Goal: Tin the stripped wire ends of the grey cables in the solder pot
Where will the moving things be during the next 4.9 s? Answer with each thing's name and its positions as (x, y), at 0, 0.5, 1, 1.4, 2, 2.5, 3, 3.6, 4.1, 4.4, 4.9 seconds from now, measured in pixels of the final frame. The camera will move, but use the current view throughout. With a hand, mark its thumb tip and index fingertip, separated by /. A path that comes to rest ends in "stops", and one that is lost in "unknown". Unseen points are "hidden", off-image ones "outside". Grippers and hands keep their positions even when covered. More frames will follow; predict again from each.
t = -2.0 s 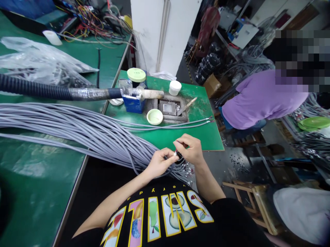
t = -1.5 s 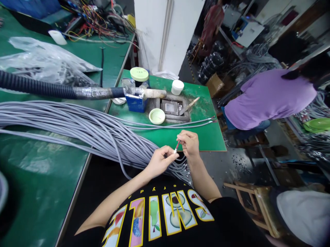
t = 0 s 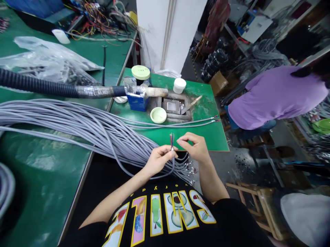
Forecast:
grey cable with stripped wire ends: (173, 162) (174, 161) (169, 165) (169, 163) (177, 159) (187, 129) (180, 128) (179, 129) (189, 117) (193, 113) (189, 113)
left hand: (177, 152)/(177, 151) (177, 154)/(176, 154) (170, 149)/(174, 152) (170, 146)/(173, 148) (167, 137)/(171, 137) (120, 134)/(120, 129) (123, 135)/(122, 130) stops
right hand: (179, 141)/(179, 145) (173, 141)/(174, 146) (175, 144)/(172, 140) (177, 145)/(173, 143) (171, 147)/(166, 141) (166, 109)/(165, 109) (156, 110)/(156, 111) (156, 110)/(157, 111) (169, 98)/(168, 101) (176, 93)/(176, 96) (173, 94)/(174, 98)

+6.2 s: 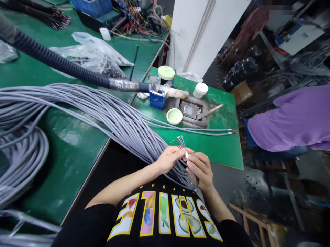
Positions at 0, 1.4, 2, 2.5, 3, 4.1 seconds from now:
grey cable with stripped wire ends: (193, 176) (191, 175) (191, 174) (191, 174) (191, 174) (184, 172)
left hand: (187, 149)/(189, 159) (191, 150)/(191, 161) (190, 149)/(189, 161) (189, 149)/(188, 160) (187, 149)/(186, 160) (184, 151)/(186, 149)
right hand: (188, 168)/(187, 164) (189, 164)/(186, 169) (191, 162)/(185, 168) (190, 162)/(185, 170) (190, 162)/(184, 170) (180, 157)/(178, 166)

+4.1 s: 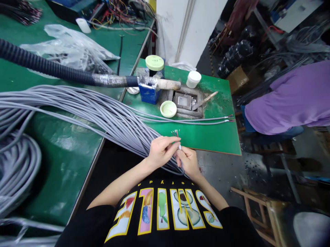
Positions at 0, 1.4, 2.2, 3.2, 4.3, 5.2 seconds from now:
grey cable with stripped wire ends: (181, 163) (178, 154) (180, 162) (190, 150) (193, 127) (194, 122)
left hand: (179, 143)/(181, 140) (173, 140)/(171, 139) (177, 140)/(176, 140) (172, 132)/(173, 130) (162, 129)/(163, 128) (161, 129)/(163, 128)
right hand: (177, 149)/(176, 158) (174, 148)/(174, 157) (176, 146)/(176, 157) (179, 130)/(181, 134) (178, 104)/(178, 106) (189, 103)/(189, 104)

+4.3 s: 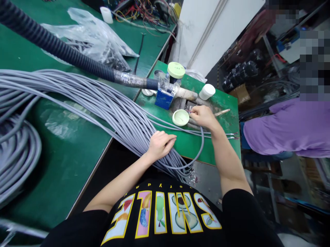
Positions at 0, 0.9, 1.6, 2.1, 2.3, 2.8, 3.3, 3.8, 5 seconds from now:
grey cable with stripped wire ends: (203, 140) (201, 133) (212, 182) hidden hidden hidden hidden hidden hidden
grey cable with stripped wire ends: (207, 137) (207, 137) (207, 137) (210, 135) (210, 134) (213, 167) (193, 176) (195, 177) (198, 169)
left hand: (175, 139)/(176, 138) (174, 139)/(176, 138) (188, 140)/(188, 137) (201, 136)/(199, 131) (203, 135)/(201, 133) (198, 167)/(197, 166) (205, 167)/(199, 169) (201, 157)/(196, 153) (200, 161)/(194, 160)
right hand: (192, 114)/(190, 116) (200, 114)/(199, 115) (228, 175)/(232, 188) (198, 168)/(190, 167) (200, 167)/(192, 164) (239, 163)/(226, 158) (194, 177)/(189, 183) (196, 169)/(190, 175) (199, 163)/(191, 154)

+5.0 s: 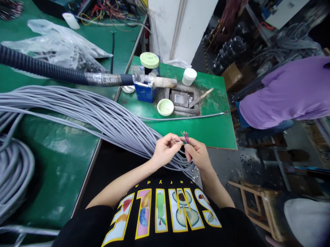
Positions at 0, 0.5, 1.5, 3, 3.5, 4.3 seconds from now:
grey cable with stripped wire ends: (190, 152) (193, 146) (191, 128) (198, 116) (190, 122) (183, 139)
left hand: (184, 142)/(179, 143) (182, 137)/(178, 140) (162, 132)/(163, 132) (161, 132)/(161, 131) (161, 131)/(161, 131) (166, 115)/(166, 117)
right hand: (184, 145)/(177, 139) (185, 139)/(182, 141) (169, 106)/(170, 110) (184, 95)/(185, 99) (168, 104)/(172, 108) (167, 114)/(169, 121)

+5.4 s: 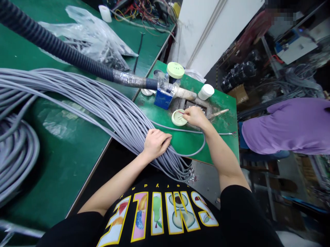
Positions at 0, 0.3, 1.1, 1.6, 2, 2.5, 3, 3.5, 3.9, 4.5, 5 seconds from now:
grey cable with stripped wire ends: (204, 141) (214, 134) (212, 132) (217, 163) (216, 168) (213, 173) (201, 186) (188, 186) (190, 183) (188, 178) (190, 176)
left hand: (170, 138)/(172, 137) (171, 138)/(172, 137) (171, 138)/(172, 137) (194, 145)/(193, 139) (203, 144)/(201, 143) (208, 152)/(209, 147) (205, 171)/(206, 173) (192, 168)/(191, 174) (195, 168)/(194, 172) (192, 163)/(191, 165) (192, 160)/(191, 164)
right hand: (185, 115)/(185, 119) (202, 111)/(202, 114) (201, 112)/(201, 116) (205, 139)/(202, 145) (209, 150)/(204, 147) (213, 158)/(212, 143) (204, 159)/(201, 158) (224, 139)/(224, 145) (195, 146)/(194, 150) (194, 149)/(193, 154) (191, 146)/(191, 149)

